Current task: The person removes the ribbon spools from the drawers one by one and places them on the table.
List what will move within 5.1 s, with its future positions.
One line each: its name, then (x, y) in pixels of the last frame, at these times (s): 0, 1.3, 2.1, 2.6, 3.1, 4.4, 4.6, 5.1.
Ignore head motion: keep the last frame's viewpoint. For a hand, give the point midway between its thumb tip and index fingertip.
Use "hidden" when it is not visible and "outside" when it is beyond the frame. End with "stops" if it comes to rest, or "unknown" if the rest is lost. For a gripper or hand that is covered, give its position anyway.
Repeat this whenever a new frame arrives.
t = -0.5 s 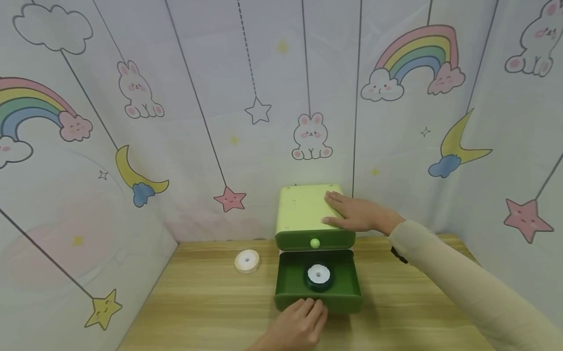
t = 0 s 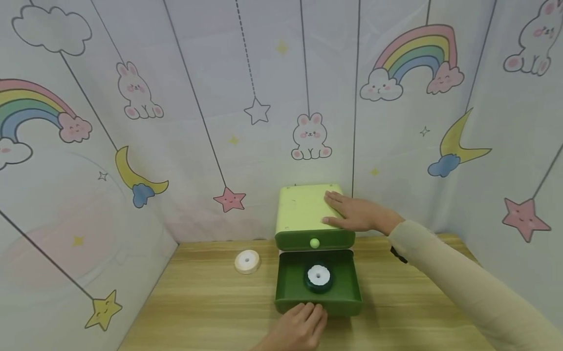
left hand: (321, 315) (324, 316) (320, 293) (320, 280) stops

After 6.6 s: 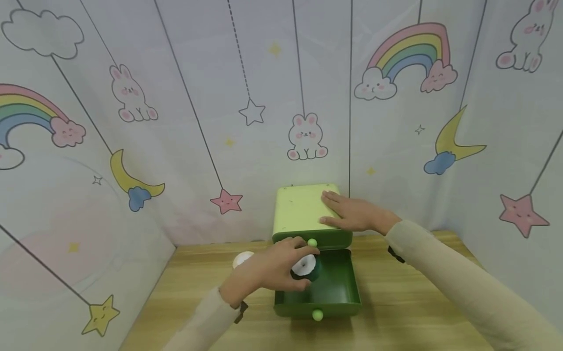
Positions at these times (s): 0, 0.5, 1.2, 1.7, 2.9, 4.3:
dark green ribbon spool: (304, 265) (276, 256) (241, 245) (225, 246) (216, 263) (219, 264)
left hand: (309, 266) (280, 254) (244, 244) (229, 244) (218, 261) (222, 263)

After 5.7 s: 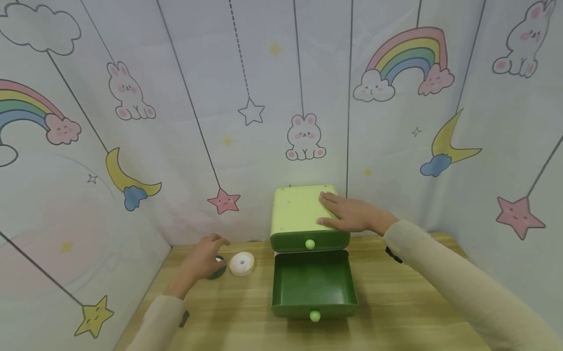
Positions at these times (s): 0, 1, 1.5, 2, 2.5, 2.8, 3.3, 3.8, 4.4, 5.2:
green drawer with round knob: (314, 288) (314, 288) (314, 288) (314, 288) (314, 288) (315, 286) (315, 286) (315, 284) (315, 280) (314, 273)
left hand: (226, 251) (267, 267) (291, 297) (308, 321) (321, 329) (322, 326) (321, 320) (316, 307) (314, 297) (311, 281)

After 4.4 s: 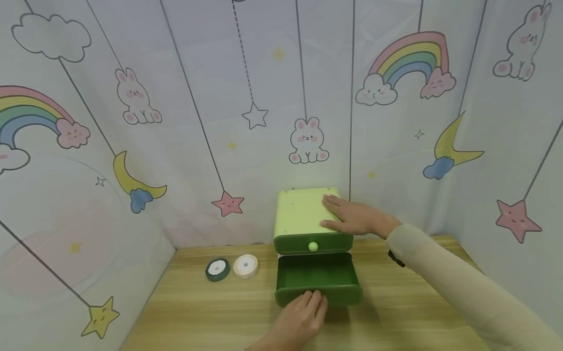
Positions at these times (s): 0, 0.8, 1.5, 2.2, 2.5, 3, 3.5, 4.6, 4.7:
green drawer with round knob: (318, 282) (317, 275) (316, 268) (315, 262) stops
left hand: (318, 299) (314, 283) (311, 270) (310, 265) (310, 264) (309, 262) (310, 263) (313, 282) (312, 281)

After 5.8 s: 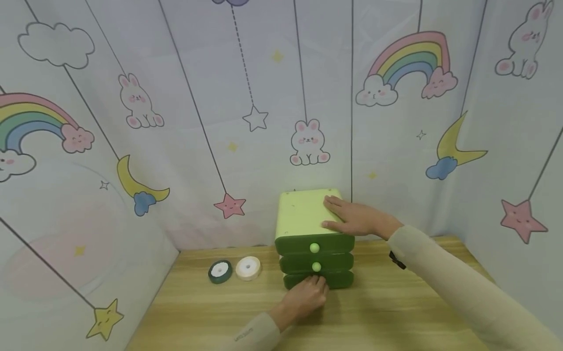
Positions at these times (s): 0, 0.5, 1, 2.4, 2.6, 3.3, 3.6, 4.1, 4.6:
green drawer with round knob: (318, 281) (319, 284) (321, 290) (324, 307) stops
pink ribbon spool: hidden hidden (316, 282) (319, 302) stops
left hand: (313, 283) (316, 289) (319, 299) (327, 345) (327, 346) (330, 338) (323, 316) (322, 303) (321, 301)

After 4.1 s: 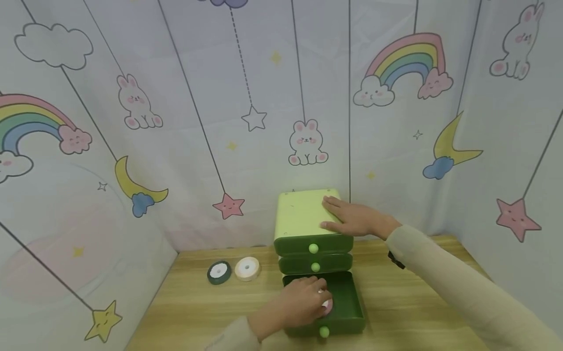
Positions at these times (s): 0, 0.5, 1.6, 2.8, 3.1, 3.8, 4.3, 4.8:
pink ribbon spool: (321, 303) (320, 303) (320, 302) (321, 301) (317, 297) (301, 297) (277, 291) (257, 290)
left hand: (322, 302) (320, 301) (319, 303) (320, 299) (317, 295) (301, 293) (280, 288) (257, 288)

